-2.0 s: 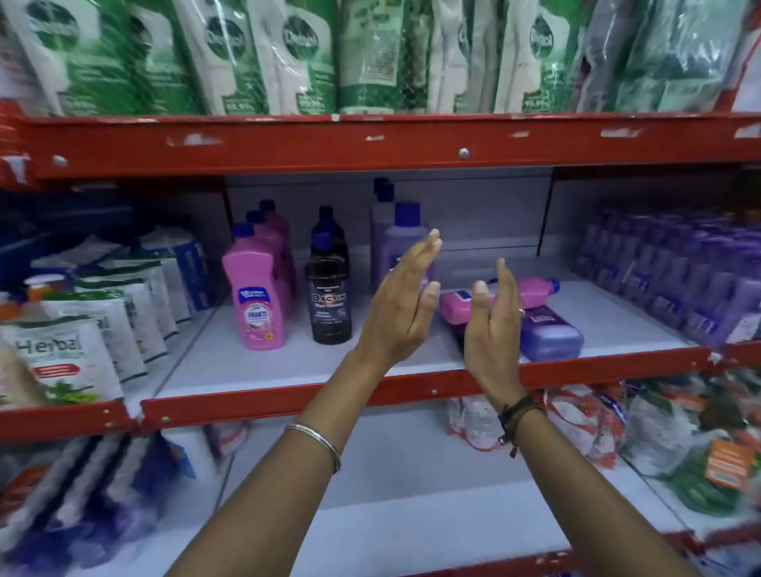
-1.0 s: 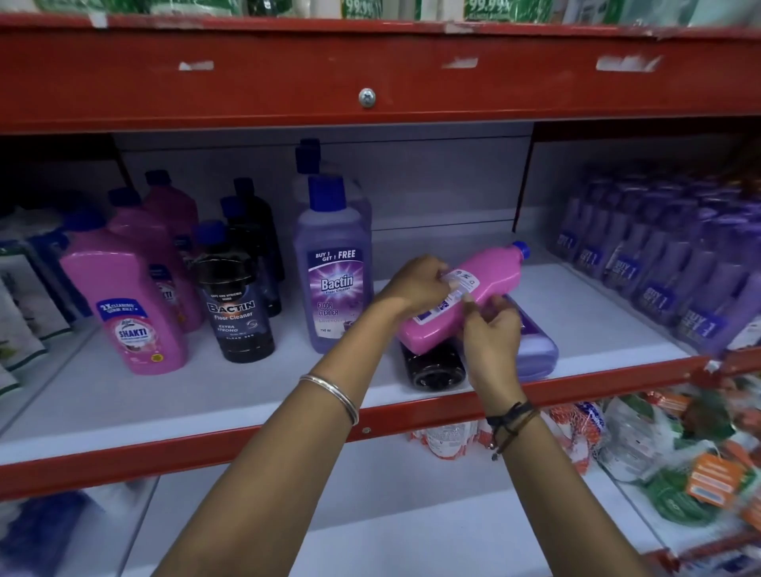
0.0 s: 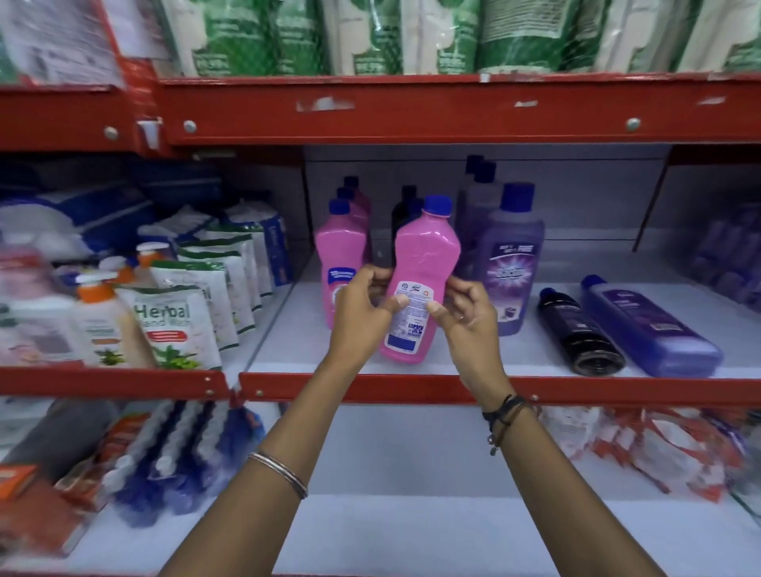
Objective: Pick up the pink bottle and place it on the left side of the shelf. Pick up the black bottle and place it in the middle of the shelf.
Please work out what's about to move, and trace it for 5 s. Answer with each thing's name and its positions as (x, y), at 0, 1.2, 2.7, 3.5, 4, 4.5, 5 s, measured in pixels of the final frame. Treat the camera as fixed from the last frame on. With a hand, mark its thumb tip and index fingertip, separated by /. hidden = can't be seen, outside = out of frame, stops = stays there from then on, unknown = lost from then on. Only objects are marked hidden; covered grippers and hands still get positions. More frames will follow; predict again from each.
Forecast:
pink bottle with blue cap: (420, 283) (335, 296) stops
black bottle with blue cap: (579, 333) (579, 333) (575, 330) (509, 294) (421, 302) stops
left hand: (408, 295)/(398, 277) (324, 318)/(311, 291) (563, 328)/(540, 320) (475, 336)/(475, 286) (404, 341)/(403, 307) (432, 344)/(402, 297) (407, 347)/(391, 305)
right hand: (429, 302)/(443, 280) (343, 325)/(357, 304) (599, 332)/(598, 333) (508, 322)/(526, 290) (433, 326)/(446, 302) (434, 320)/(432, 309) (444, 316)/(434, 306)

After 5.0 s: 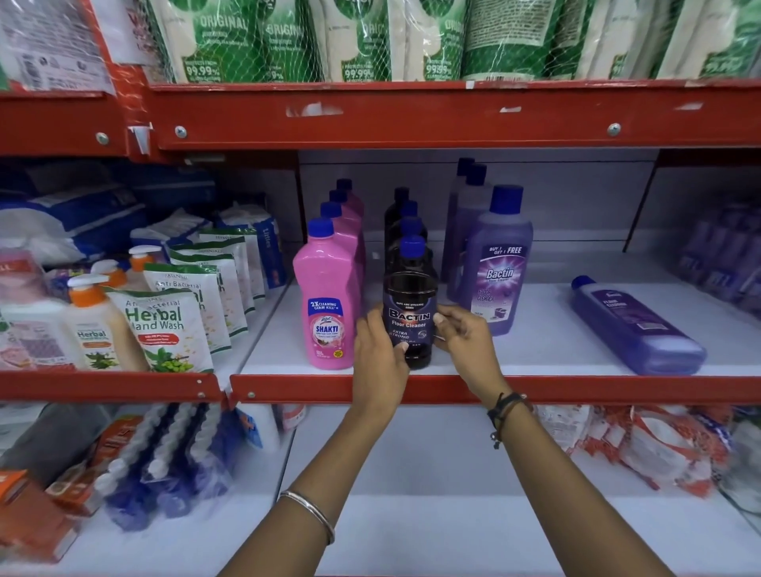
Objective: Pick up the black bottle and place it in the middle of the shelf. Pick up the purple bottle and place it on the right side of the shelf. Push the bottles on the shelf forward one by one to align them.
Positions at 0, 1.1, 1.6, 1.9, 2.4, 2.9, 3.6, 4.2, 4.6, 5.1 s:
purple bottle with blue cap: (636, 327) (620, 329) (607, 294) (569, 292) (506, 295) (508, 295) (507, 291) (524, 296) stops
left hand: (399, 348)/(383, 307) (633, 323)/(587, 317) (594, 307)/(571, 287) (547, 304)/(535, 279) (483, 316)/(478, 298) (510, 337)/(483, 312) (496, 301)/(475, 280) (524, 333)/(490, 286) (453, 322)/(432, 288) (405, 316)/(388, 279)
right hand: (436, 317)/(426, 308) (649, 311)/(659, 329) (633, 310)/(630, 299) (589, 317)/(593, 292) (521, 325)/(544, 315) (537, 315)/(521, 309) (552, 303)/(539, 299) (593, 314)/(548, 302) (607, 329)/(583, 303) (448, 307)/(439, 282)

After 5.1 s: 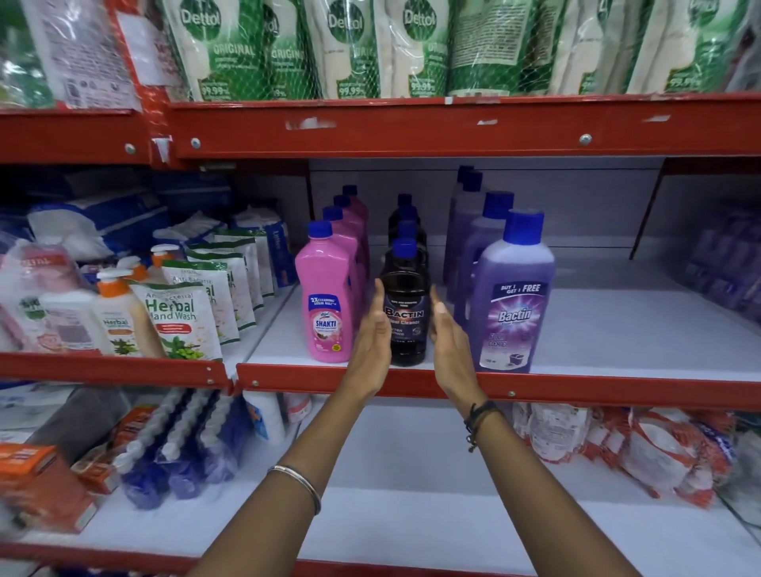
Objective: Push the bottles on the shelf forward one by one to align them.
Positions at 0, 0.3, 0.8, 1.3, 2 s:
left hand: (390, 309)/(380, 277) (382, 323)/(380, 286) (288, 309)/(287, 279) (287, 305)/(297, 276) (288, 319)/(281, 285)
right hand: (435, 304)/(429, 281) (441, 313)/(432, 289) (387, 331)/(372, 302) (339, 300)/(339, 278) (330, 316)/(339, 295)

